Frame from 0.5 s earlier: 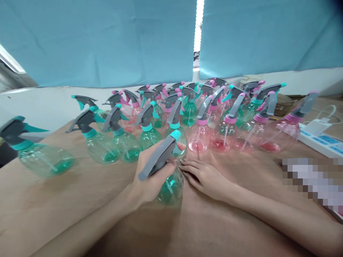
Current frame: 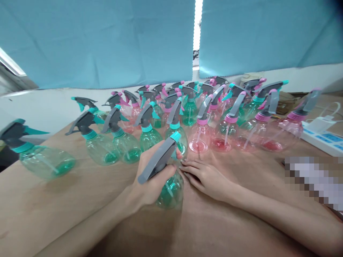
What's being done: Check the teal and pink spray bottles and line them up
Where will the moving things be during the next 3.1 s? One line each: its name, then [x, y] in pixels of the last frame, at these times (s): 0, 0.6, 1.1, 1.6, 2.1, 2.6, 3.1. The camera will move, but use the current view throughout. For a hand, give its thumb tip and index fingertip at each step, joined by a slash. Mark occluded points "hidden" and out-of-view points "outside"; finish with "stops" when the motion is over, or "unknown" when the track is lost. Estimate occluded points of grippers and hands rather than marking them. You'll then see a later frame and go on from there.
left hand: [172, 164]/[176, 160] [176, 163]/[181, 144] [173, 160]/[180, 144] [174, 159]/[179, 139] [174, 159]/[180, 144] [172, 162]/[181, 148] [171, 162]/[176, 156]

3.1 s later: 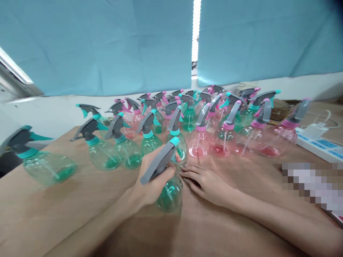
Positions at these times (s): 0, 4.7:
left hand: [172, 168]/[177, 162] [178, 174]/[184, 157]

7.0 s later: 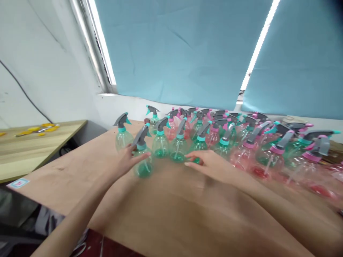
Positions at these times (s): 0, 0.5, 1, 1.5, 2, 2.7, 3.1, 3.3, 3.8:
teal spray bottle with gray trigger: [142, 157] [139, 145] [142, 143] [142, 138] stops
teal spray bottle with gray trigger: [161, 141] [161, 141] [160, 142] [160, 143] [168, 175] [219, 181] [221, 178] stops
left hand: [150, 153]/[145, 148] [144, 141]/[139, 139] [146, 138]/[141, 135] [137, 145]/[136, 145] [178, 163]/[174, 149] [236, 161]/[238, 154] [237, 160]/[242, 153] [234, 162]/[239, 154] [234, 164]/[240, 160]
right hand: [188, 164]/[186, 159] [159, 148]/[163, 136] [152, 141]/[161, 134] [152, 145]/[160, 137] [163, 183]/[169, 164] [232, 204]/[227, 178] [229, 190]/[220, 179] stops

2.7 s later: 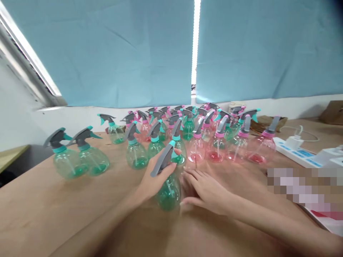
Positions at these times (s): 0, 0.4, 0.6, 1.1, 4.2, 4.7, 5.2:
right hand: [182, 204]/[182, 177] [185, 188]/[179, 178] stops

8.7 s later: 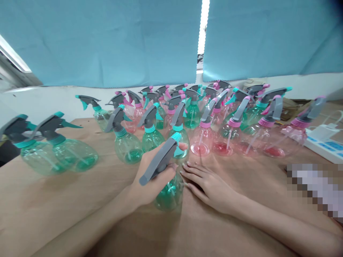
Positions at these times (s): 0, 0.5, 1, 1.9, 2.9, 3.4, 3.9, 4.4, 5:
teal spray bottle with gray trigger: hidden [165, 183] [165, 183] [165, 183] [165, 184] [165, 185] [165, 184] [167, 185] [170, 188]

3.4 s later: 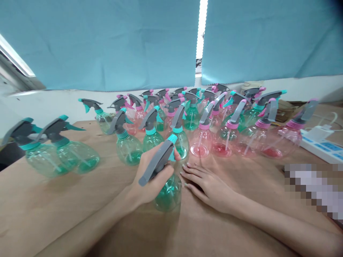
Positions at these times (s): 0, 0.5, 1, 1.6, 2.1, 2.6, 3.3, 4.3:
teal spray bottle with gray trigger: [166, 183] [166, 183] [166, 182] [167, 181] [143, 188] [92, 170] [100, 156] [101, 151]
teal spray bottle with gray trigger: [128, 144] [128, 144] [128, 144] [128, 144] [128, 144] [128, 144] [128, 147] [125, 198]
left hand: [169, 167]/[176, 162] [171, 165]/[182, 148] [173, 161]/[177, 153] [180, 174]/[169, 149] [149, 192]/[143, 178] [92, 169]/[90, 161] [102, 152]/[95, 142] [122, 194]/[116, 162]
right hand: [189, 186]/[179, 175] [188, 187]/[180, 175] [188, 187]/[180, 175] [189, 186]/[180, 174] [185, 185]/[179, 178] [129, 161]/[132, 142] [112, 155]/[131, 132] [112, 218]/[133, 182]

